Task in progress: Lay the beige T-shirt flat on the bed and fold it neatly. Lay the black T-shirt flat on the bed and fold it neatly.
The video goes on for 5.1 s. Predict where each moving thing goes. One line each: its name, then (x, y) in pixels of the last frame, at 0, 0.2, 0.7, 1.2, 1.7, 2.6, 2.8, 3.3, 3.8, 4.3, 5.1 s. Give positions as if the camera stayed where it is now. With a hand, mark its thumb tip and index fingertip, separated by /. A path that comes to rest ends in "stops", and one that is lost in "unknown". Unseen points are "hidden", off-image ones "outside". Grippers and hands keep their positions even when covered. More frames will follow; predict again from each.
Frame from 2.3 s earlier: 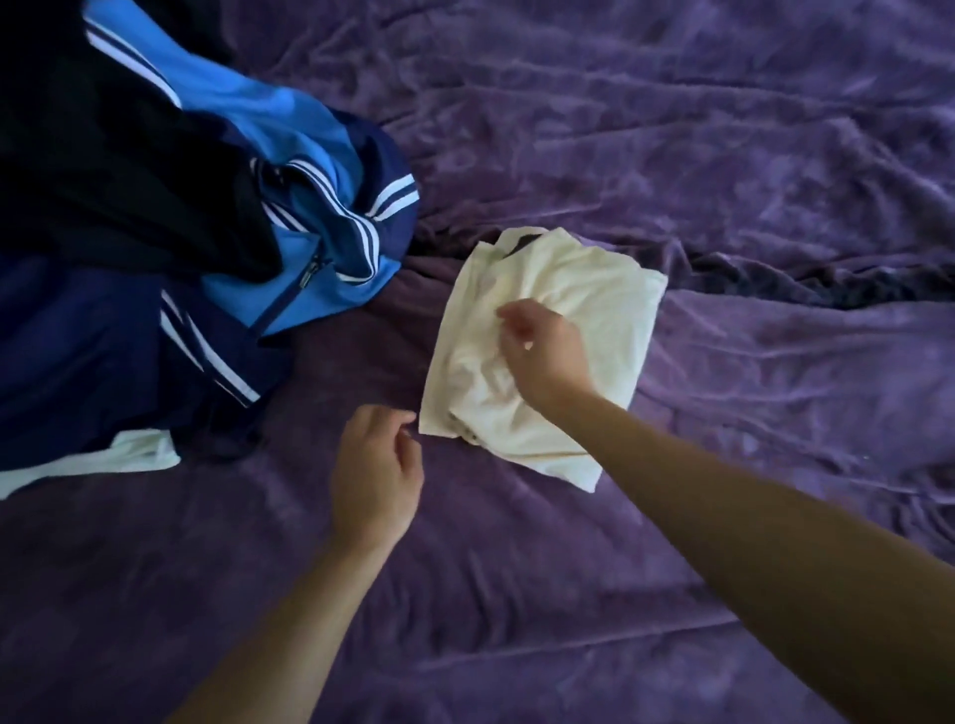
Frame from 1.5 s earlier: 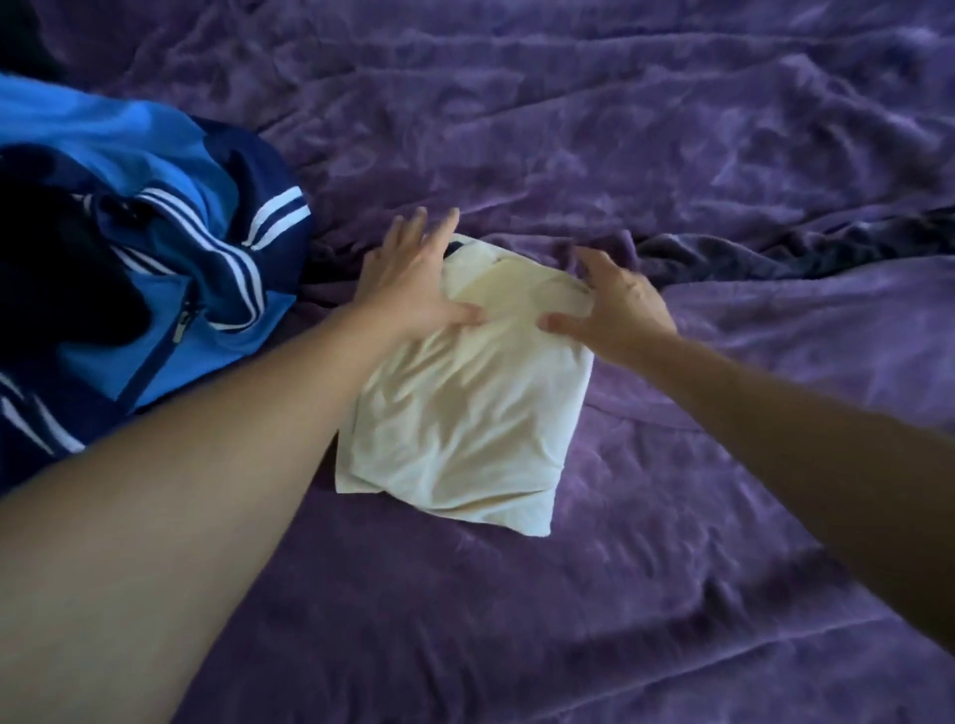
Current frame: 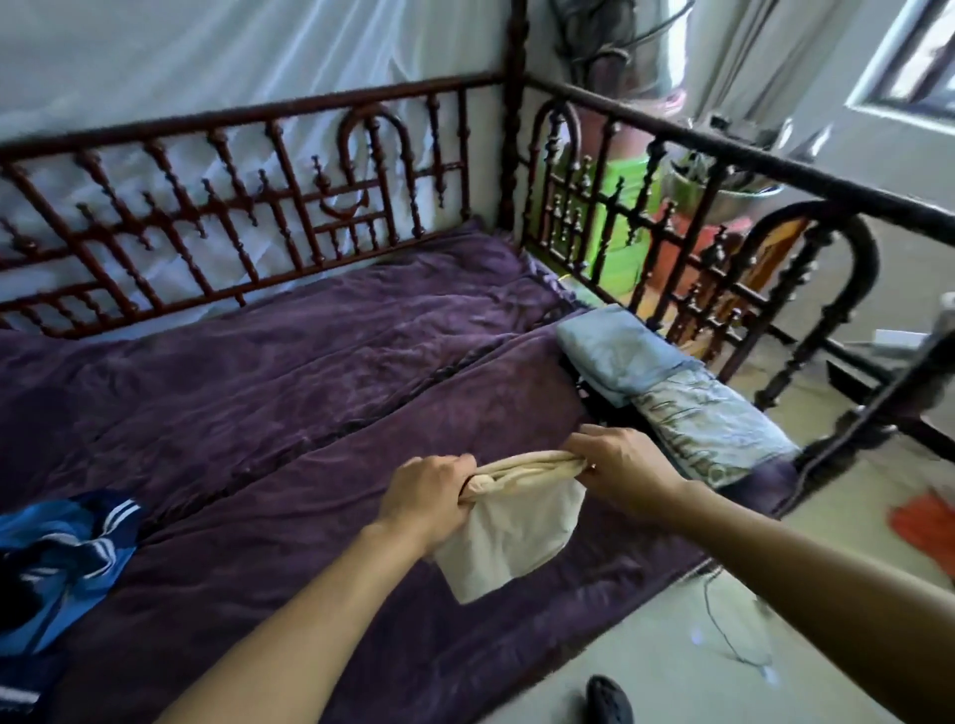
beige T-shirt: (512, 522) (630, 479) (806, 416) (720, 418) (718, 434) (686, 405) stops
black printed T-shirt: (13, 597) (13, 597) (13, 597) (13, 597) (13, 597) (13, 597) (13, 597) (13, 597) (13, 597) (13, 597) outside
left hand: (481, 487)/(468, 483) (599, 451)/(589, 444) (775, 398)/(757, 392) (651, 377)/(644, 367) (661, 397)/(652, 383) (505, 632)/(487, 637) outside outside outside outside outside
right hand: (574, 470)/(572, 461) (690, 442)/(676, 429) (829, 355)/(824, 352) (713, 357)/(695, 340) (686, 384)/(679, 373) (541, 485)/(533, 482) (417, 590)/(416, 581) outside outside outside outside

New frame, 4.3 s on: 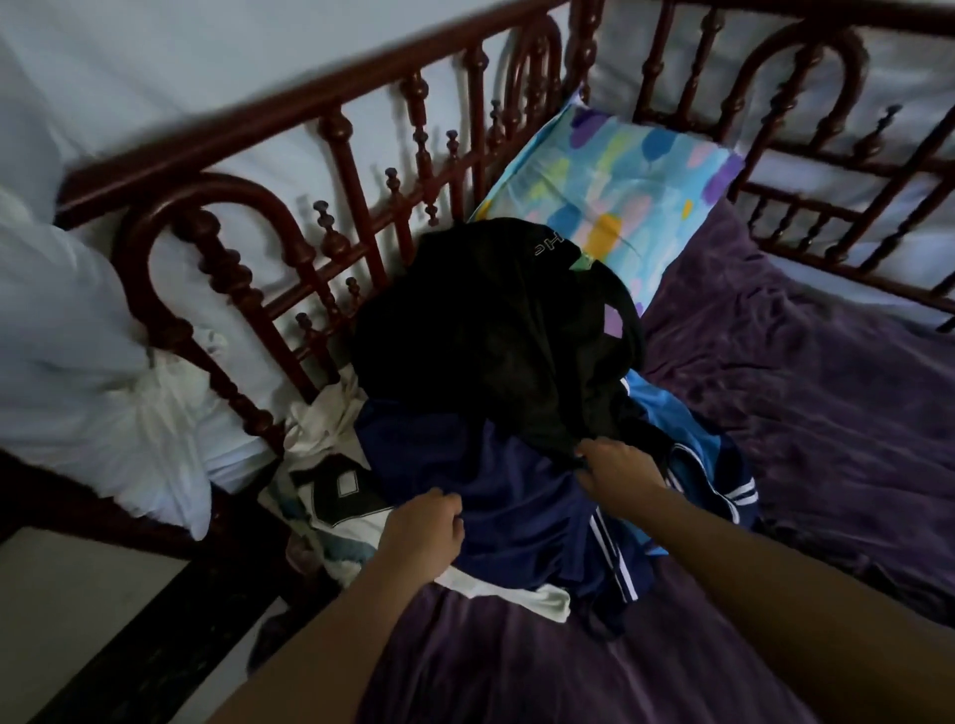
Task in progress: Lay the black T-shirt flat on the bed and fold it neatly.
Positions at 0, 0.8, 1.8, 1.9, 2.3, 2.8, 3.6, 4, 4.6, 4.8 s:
black printed T-shirt: (522, 331) (562, 436) (594, 468) (615, 440) (717, 416) outside outside outside outside outside
left hand: (460, 511)/(457, 510) (467, 445)/(468, 417) (517, 481)/(506, 475) (525, 436)/(512, 444) (608, 252)/(588, 261) outside outside outside outside outside
right hand: (578, 470)/(577, 450) (618, 595)/(609, 570) (715, 356)/(702, 351) (782, 315)/(761, 302) outside unknown

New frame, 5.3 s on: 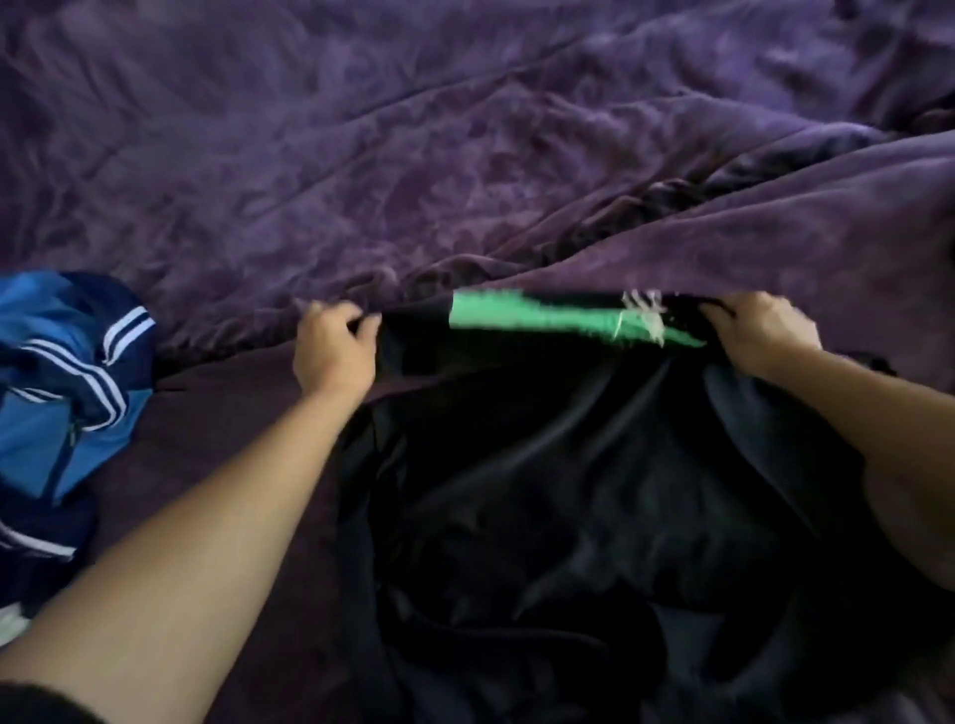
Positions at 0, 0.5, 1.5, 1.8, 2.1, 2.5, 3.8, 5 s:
black printed T-shirt: (597, 515) (593, 499) (605, 537) (593, 607) (582, 576) (596, 666) (587, 568) (604, 498)
left hand: (374, 314)/(361, 313) (364, 379)/(361, 373) (378, 641)/(368, 645) outside outside/(480, 704) outside (406, 684)/(427, 625) (406, 462)/(388, 431)
right hand: (704, 306)/(711, 308) (692, 333)/(693, 320) (773, 691)/(768, 655) outside outside/(615, 713) (670, 704)/(667, 691) (716, 670)/(692, 614) (706, 359)/(716, 325)

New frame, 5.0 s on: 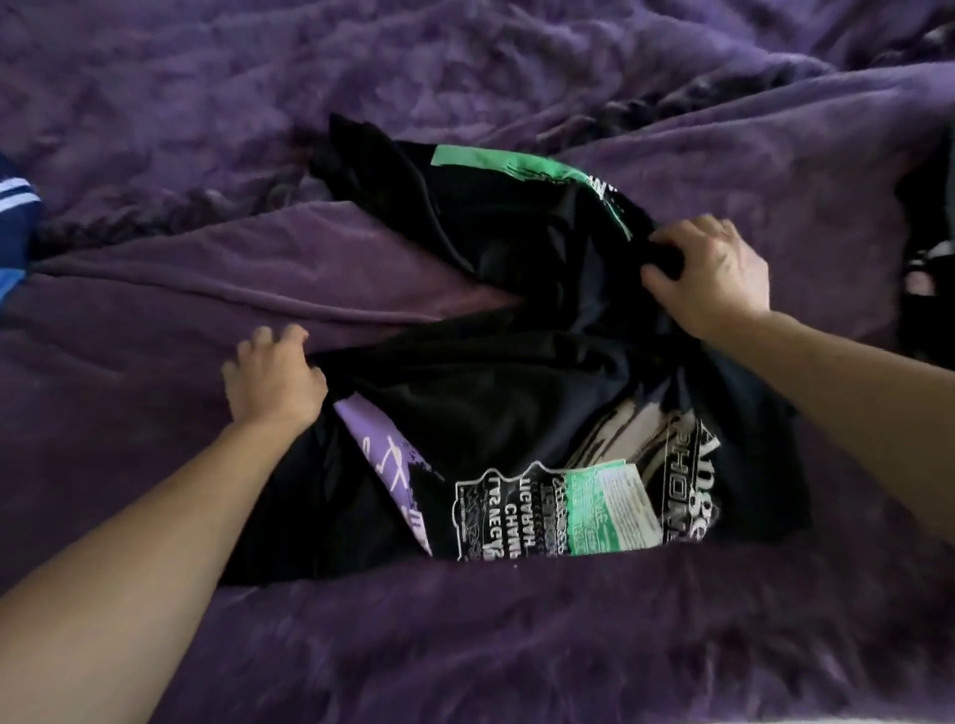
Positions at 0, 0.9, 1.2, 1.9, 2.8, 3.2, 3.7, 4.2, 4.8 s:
black printed T-shirt: (522, 411) (521, 416) (497, 454) (450, 456) (403, 442) (264, 458) (283, 467) (283, 465) (363, 557)
left hand: (313, 369)/(297, 336) (322, 335)/(334, 319) (249, 540)/(243, 513) (349, 497)/(360, 459) (415, 485)/(429, 449) (94, 522)/(112, 502) (281, 473)/(259, 413) (273, 438)/(263, 387) (338, 469)/(295, 436)
right hand: (643, 270)/(658, 236) (627, 402)/(594, 354) (582, 544)/(572, 485) (620, 443)/(658, 413) (533, 445)/(561, 432) (181, 537)/(219, 455) (308, 458)/(312, 393) (313, 474)/(365, 402) (430, 583)/(435, 507)

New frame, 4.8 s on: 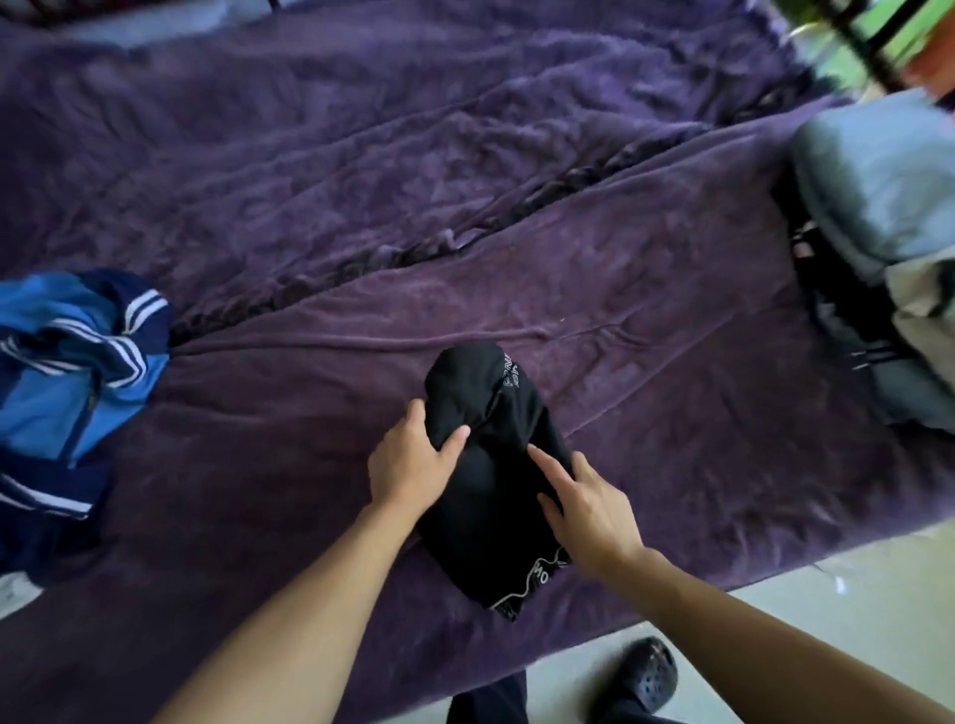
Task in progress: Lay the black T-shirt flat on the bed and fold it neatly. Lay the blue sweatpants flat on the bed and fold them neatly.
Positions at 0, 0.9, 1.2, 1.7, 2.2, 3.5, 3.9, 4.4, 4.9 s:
black printed T-shirt: (495, 478) outside outside outside outside stops
navy sweatpants with white stripes: (45, 508) (45, 508) (45, 508) (45, 508) (45, 508) (45, 508) (45, 508) (45, 508) outside
left hand: (464, 425)/(424, 415) outside outside (939, 156)/(931, 116) (937, 166)/(915, 142) outside outside outside outside
right hand: (540, 493)/(531, 441) outside outside outside outside outside outside outside outside

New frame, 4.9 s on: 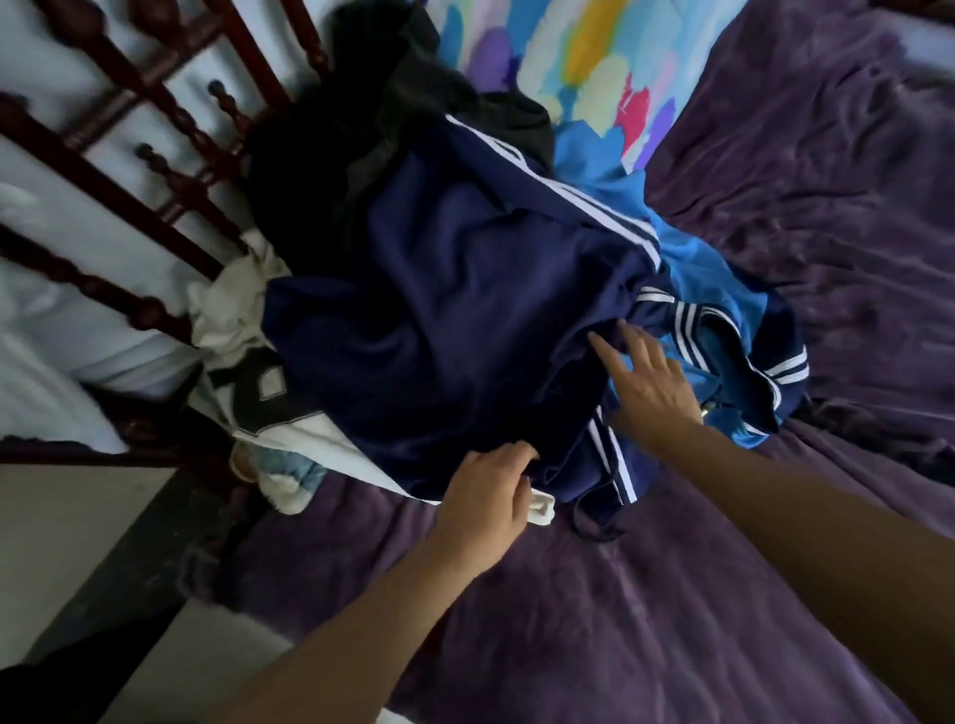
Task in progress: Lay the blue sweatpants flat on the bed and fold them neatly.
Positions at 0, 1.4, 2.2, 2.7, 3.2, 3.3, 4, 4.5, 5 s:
navy sweatpants with white stripes: (463, 313) hidden outside outside outside outside outside outside outside

